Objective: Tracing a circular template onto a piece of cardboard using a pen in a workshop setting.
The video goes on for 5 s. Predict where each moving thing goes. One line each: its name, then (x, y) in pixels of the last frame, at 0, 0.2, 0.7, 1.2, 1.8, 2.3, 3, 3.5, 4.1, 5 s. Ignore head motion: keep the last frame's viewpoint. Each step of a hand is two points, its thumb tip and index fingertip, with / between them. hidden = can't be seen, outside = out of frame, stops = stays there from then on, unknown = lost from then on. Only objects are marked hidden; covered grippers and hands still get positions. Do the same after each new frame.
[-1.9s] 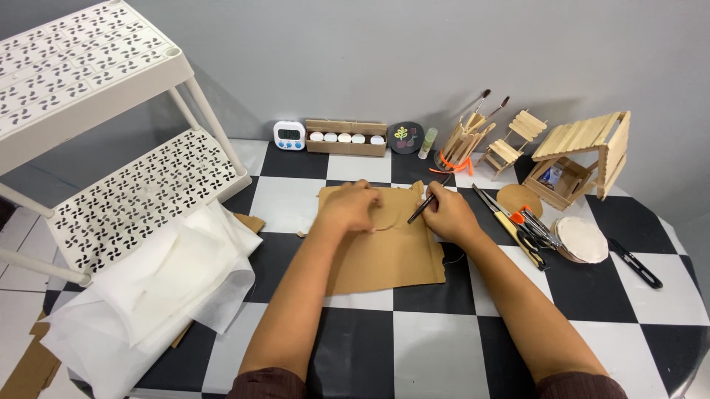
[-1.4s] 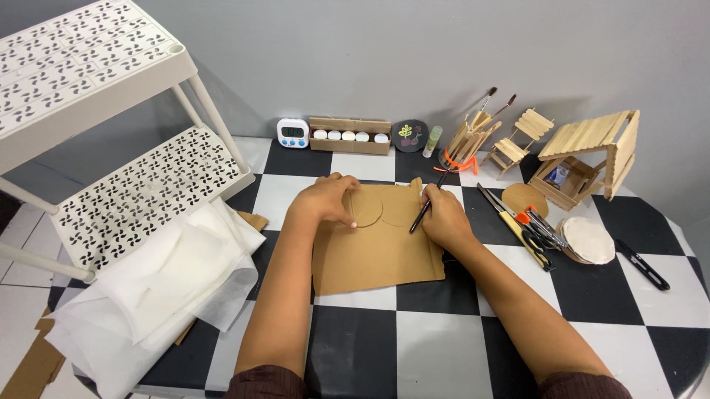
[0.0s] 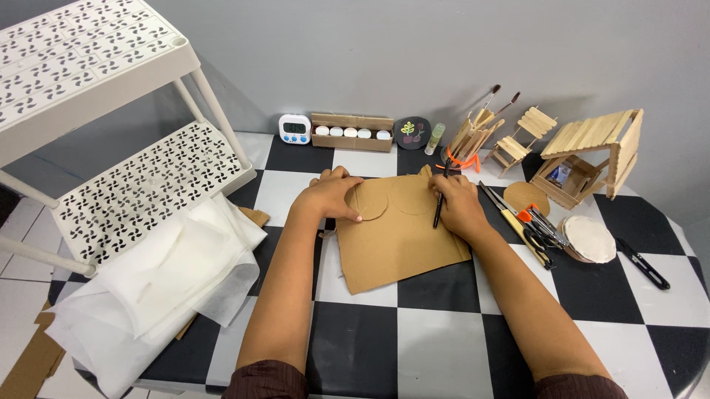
brown cardboard sheet: (397, 229) (397, 229) (397, 229) (397, 229) (397, 229) (397, 232) (377, 231) (367, 225) stops
round cardboard template: (368, 199) (370, 200) (370, 200) (370, 200) (369, 201) (387, 221) (413, 238) (402, 225) stops
left hand: (360, 222)/(360, 183) (362, 222)/(362, 183) (362, 222)/(362, 183) (361, 223)/(361, 183) (360, 223)/(361, 183) (371, 240)/(389, 198) (397, 256)/(414, 216) (386, 243)/(402, 204) (388, 245)/(402, 204) (391, 247)/(401, 203)
right hand: (439, 192)/(431, 189) (439, 192)/(431, 189) (439, 193)/(431, 190) (439, 192)/(432, 187) (442, 187)/(443, 187) (442, 209)/(452, 209) (429, 208)/(436, 205) (420, 203)/(422, 198) stops

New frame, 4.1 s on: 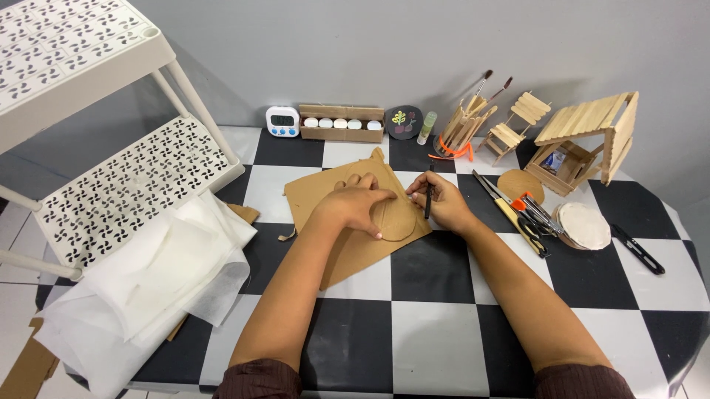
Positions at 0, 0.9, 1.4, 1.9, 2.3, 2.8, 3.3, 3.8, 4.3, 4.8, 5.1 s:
black pen: (428, 194) (428, 193) (428, 194) (424, 197) (424, 195) (423, 196) (449, 179) (445, 180) (436, 185) (432, 193) (432, 196)
right hand: (412, 195)/(413, 188) (412, 195)/(412, 188) (412, 195)/(411, 187) (407, 206)/(407, 189) (407, 207)/(408, 189) (407, 208)/(408, 190) (438, 170)/(422, 162) (423, 180)/(417, 186) (416, 190)/(413, 194) (414, 197)/(410, 199) (414, 201)/(413, 205)

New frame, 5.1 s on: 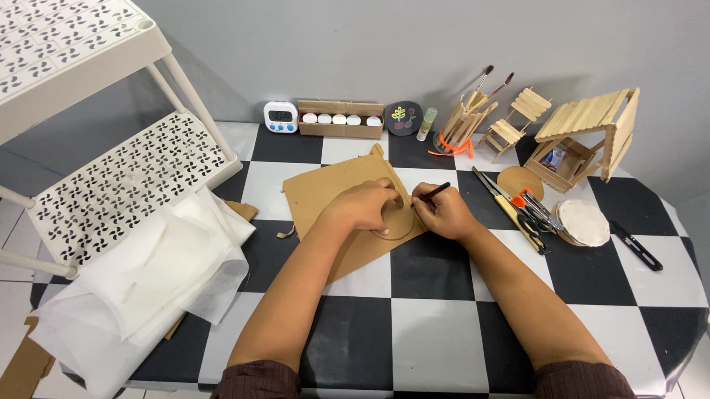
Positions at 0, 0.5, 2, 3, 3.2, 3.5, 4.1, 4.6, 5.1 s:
black pen: (432, 193) (433, 197) (406, 221) (403, 234) (404, 229) (420, 210) (434, 175) (376, 202) (373, 193)
left hand: (383, 238)/(396, 206) (383, 240)/(398, 203) (378, 229)/(397, 211) (370, 225)/(400, 214) (374, 226)/(398, 212) (383, 236)/(398, 211) (439, 234)/(407, 210) (443, 229)/(403, 229) (446, 245)/(413, 242)
right hand: (414, 198)/(413, 202) (417, 205)/(415, 211) (392, 232)/(386, 233) (382, 238)/(374, 233) (387, 237)/(380, 235) (397, 221)/(396, 223) (407, 182)/(401, 181) (369, 223)/(364, 222) (364, 212)/(358, 211)

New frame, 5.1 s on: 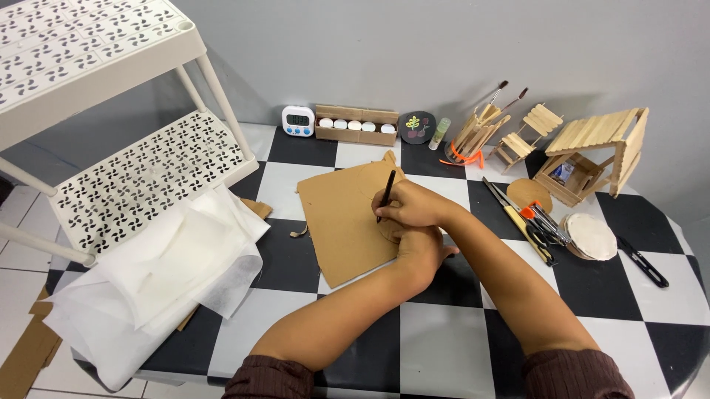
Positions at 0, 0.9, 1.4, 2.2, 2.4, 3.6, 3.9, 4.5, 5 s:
black pen: (386, 196) (440, 189) (459, 207) (441, 209) stops
brown cardboard sheet: (366, 221) (366, 221) (366, 221) (364, 213) (365, 214) (383, 210) stops
round cardboard template: (396, 225) (396, 225) (407, 223) (343, 189) (342, 194) (403, 221) (416, 235) (413, 233) (412, 231)
left hand: (454, 251)/(422, 247) (402, 224)/(404, 225) (403, 248)/(408, 208) (340, 211)/(343, 175) (339, 218)/(343, 183) (385, 246)/(410, 213) (397, 260)/(423, 225) (391, 257)/(418, 228) (398, 214)/(411, 188)
right hand: (377, 214)/(370, 213) (424, 199)/(416, 196) (443, 205)/(429, 201) (428, 225)/(431, 205) (430, 225)/(432, 206) (426, 214)/(427, 195) (431, 210)/(426, 193) stops

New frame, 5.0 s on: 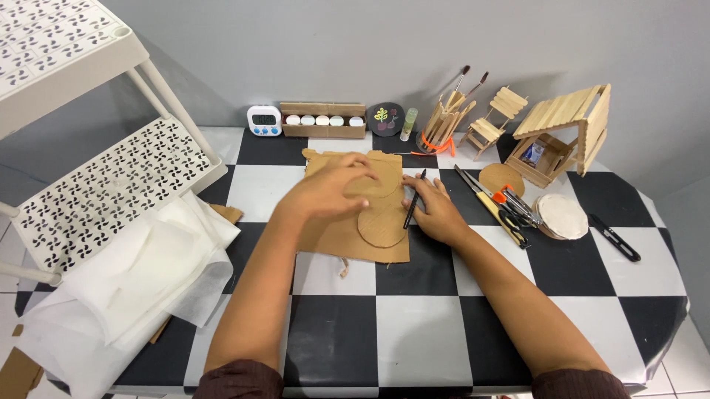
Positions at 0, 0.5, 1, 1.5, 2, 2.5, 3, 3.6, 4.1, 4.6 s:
black pen: (414, 199) (413, 199) (413, 199) (412, 200) (412, 199) (412, 199) (418, 197) (424, 196) (437, 191) (426, 186)
left hand: (366, 209)/(378, 181) (373, 238)/(375, 209) (367, 230)/(372, 206) (371, 234)/(373, 206) (373, 237)/(372, 205) (372, 236)/(370, 207) (372, 236)/(374, 209) (376, 234)/(374, 213) stops
right hand: (402, 201)/(400, 185) (401, 203)/(399, 185) (401, 201)/(403, 187) (400, 200)/(402, 187) (401, 201)/(402, 188) (401, 200)/(402, 187) (410, 192)/(406, 182) (423, 187)/(411, 174) (424, 180)/(413, 175) (404, 191)/(396, 188)

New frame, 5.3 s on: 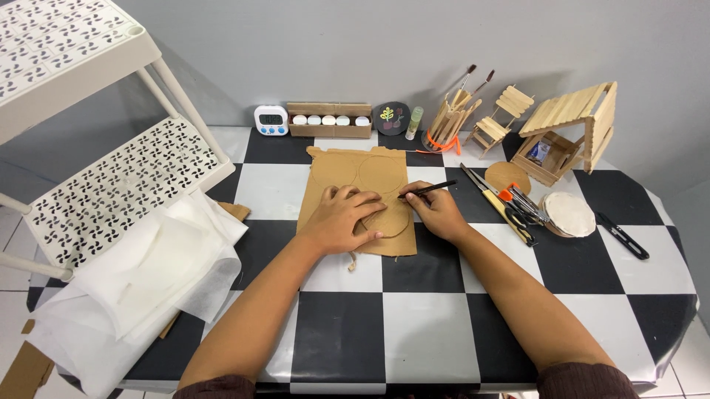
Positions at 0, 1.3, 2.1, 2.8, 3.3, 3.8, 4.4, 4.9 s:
black pen: (427, 190) (421, 211) (398, 224) (392, 230) (395, 219) (432, 161) (389, 170) (383, 173)
left hand: (384, 234)/(382, 209) (383, 232)/(383, 208) (376, 225)/(379, 211) (357, 214)/(383, 210) (366, 213)/(380, 210) (396, 223)/(385, 219) (397, 263)/(391, 220) (406, 245)/(391, 216)
right hand: (407, 193)/(398, 193) (408, 220)/(403, 225) (380, 232)/(374, 232) (371, 229)/(362, 225) (382, 229)/(376, 232) (408, 170)/(402, 168) (375, 179)/(365, 179) (368, 177)/(357, 181)

